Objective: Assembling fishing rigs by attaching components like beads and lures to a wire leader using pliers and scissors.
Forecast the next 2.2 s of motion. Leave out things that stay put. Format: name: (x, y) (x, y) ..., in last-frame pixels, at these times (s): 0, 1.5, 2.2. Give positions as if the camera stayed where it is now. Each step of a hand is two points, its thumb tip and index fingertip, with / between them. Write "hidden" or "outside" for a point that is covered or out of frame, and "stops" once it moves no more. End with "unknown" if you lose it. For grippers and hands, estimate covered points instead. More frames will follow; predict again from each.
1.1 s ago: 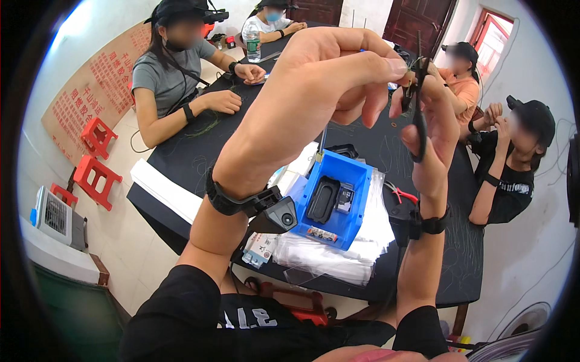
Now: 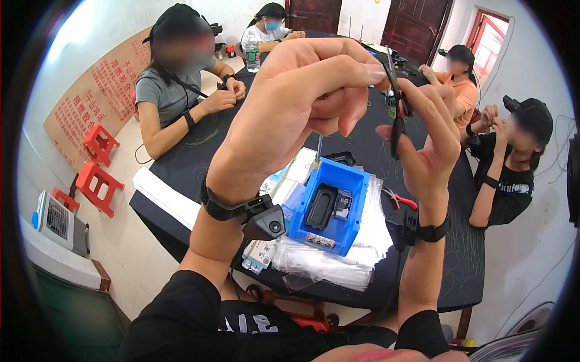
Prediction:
black scissors: (396, 95) (394, 101) (457, 111)
small green fishing rig: (386, 74) (387, 72) (397, 63)
left hand: (366, 61)/(379, 86) (368, 63)/(381, 74) (382, 58)/(391, 54)
right hand: (379, 131)/(388, 82) (372, 141)/(385, 89) (395, 110)/(430, 81)

